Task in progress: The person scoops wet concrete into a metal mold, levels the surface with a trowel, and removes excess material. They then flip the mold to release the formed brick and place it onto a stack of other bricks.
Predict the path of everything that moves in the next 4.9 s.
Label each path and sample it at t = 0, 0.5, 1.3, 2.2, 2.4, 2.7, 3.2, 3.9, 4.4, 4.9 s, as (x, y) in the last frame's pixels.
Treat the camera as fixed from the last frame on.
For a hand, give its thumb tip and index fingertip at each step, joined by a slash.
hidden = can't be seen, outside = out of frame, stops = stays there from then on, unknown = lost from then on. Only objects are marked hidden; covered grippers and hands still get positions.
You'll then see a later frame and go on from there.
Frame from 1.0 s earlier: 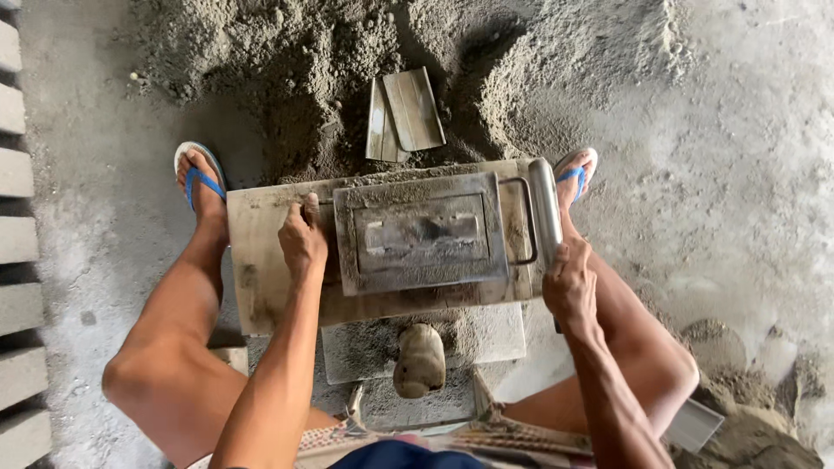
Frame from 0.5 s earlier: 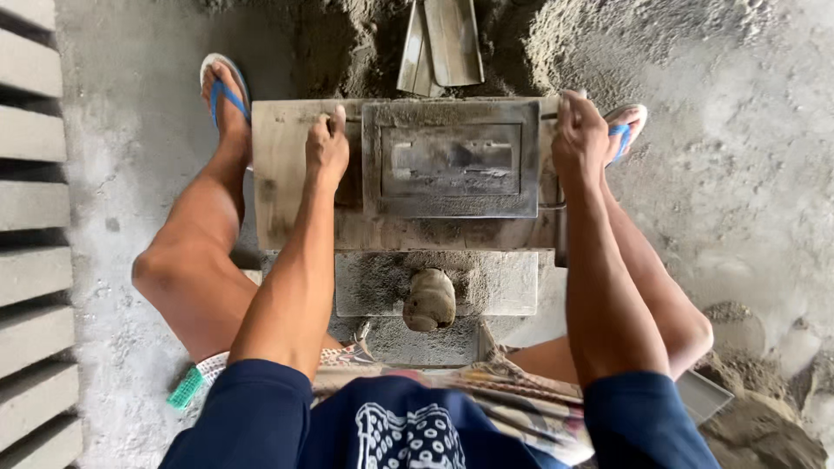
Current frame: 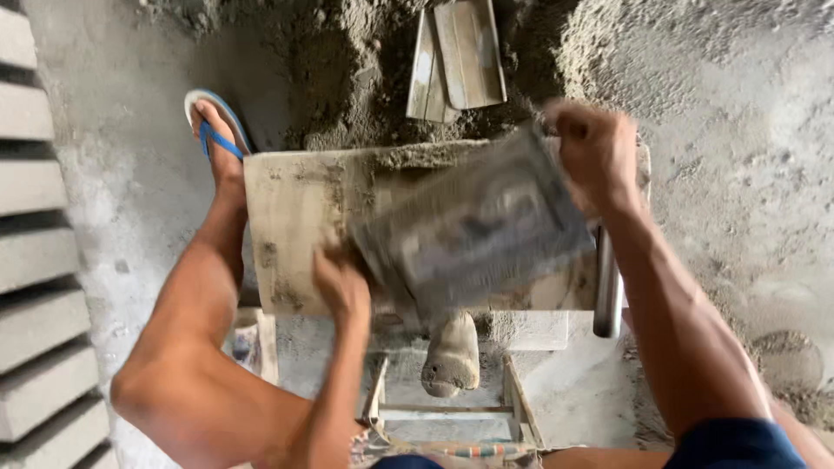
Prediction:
metal brick mold with handles: (469, 228) (453, 331) (460, 331) (453, 317) stops
dark metal plate with raised ridge: (472, 232) (450, 340) (468, 414) (479, 435) (481, 436) (460, 416) (274, 226) (283, 253) (283, 253) hidden
left hand: (334, 246)/(343, 249) (382, 221)/(379, 232) (378, 312)/(381, 318) (483, 465)/(480, 410) (485, 463)/(480, 409) (462, 430)/(450, 375) (318, 249)/(271, 236) (364, 336)/(393, 336) (354, 334)/(388, 330) unknown
right hand: (560, 119)/(552, 135) (589, 369)/(576, 365) (559, 318)/(549, 323) outside/(565, 452) outside/(565, 452) (512, 468)/(528, 420) (310, 220)/(276, 178) (570, 377)/(557, 367) (548, 354)/(515, 350) unknown

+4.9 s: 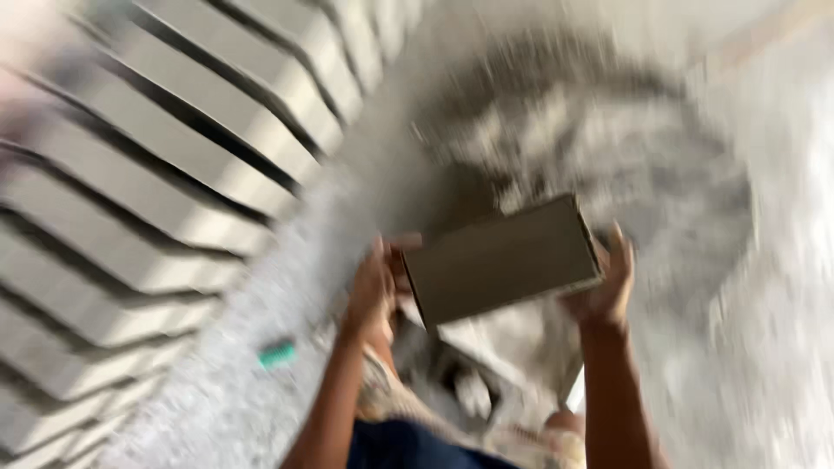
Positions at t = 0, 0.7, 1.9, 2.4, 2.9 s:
fresh concrete brick: (502, 261) outside outside outside outside
left hand: (381, 247)/(423, 253) outside outside outside outside
right hand: (610, 245)/(568, 232) outside outside outside outside

